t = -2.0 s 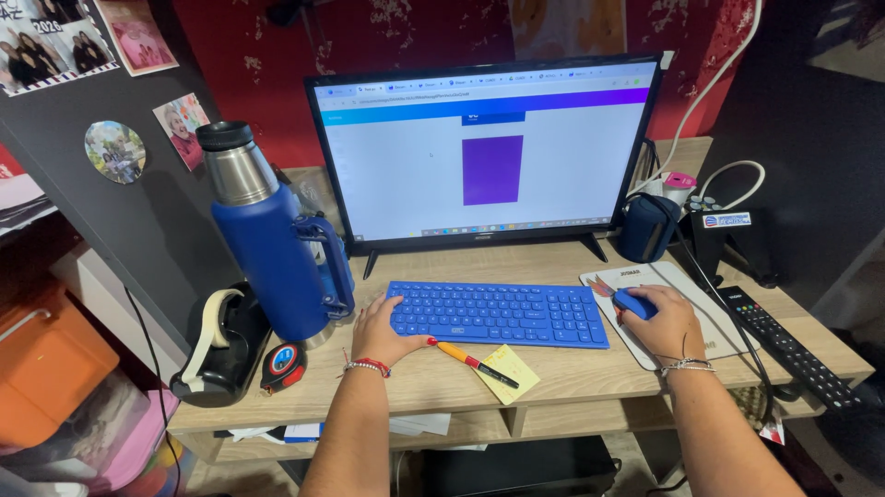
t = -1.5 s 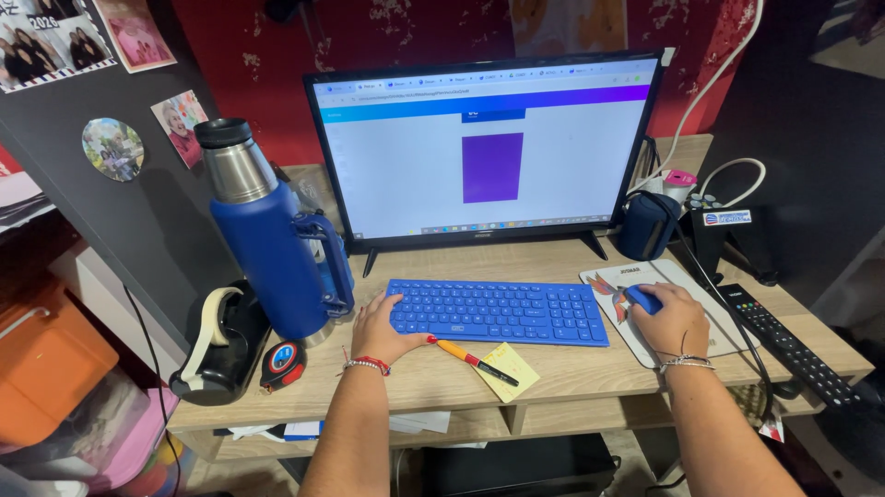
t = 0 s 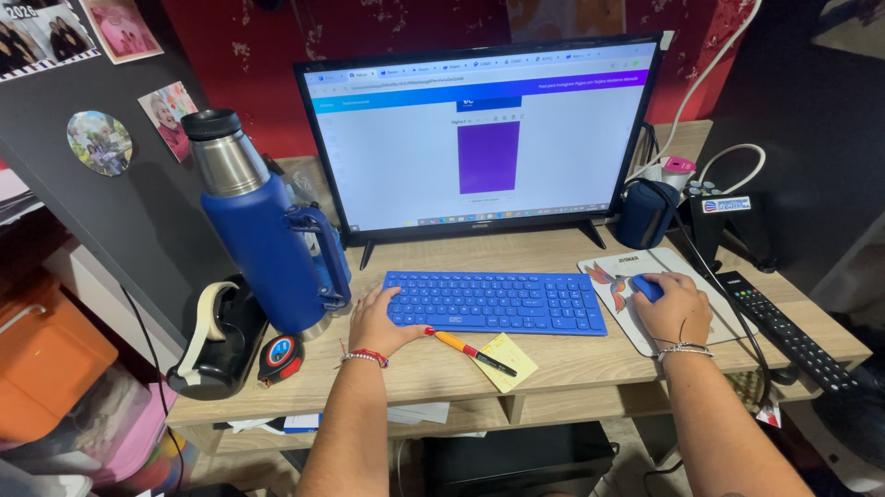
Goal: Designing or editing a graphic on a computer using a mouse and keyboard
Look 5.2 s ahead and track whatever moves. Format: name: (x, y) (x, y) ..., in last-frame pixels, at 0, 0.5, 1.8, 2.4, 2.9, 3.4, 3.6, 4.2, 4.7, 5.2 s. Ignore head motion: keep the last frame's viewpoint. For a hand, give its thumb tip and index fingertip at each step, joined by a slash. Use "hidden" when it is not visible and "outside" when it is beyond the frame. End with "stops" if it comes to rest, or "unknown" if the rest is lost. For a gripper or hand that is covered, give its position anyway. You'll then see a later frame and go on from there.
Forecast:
right hand: (638, 294)/(645, 277) (638, 295)/(644, 279) (636, 298)/(644, 282) (642, 303)/(647, 286) (642, 303)/(647, 287) (639, 302)/(645, 287) (637, 305)/(646, 285) (641, 305)/(646, 287) (627, 304)/(630, 284) (625, 305)/(627, 284)

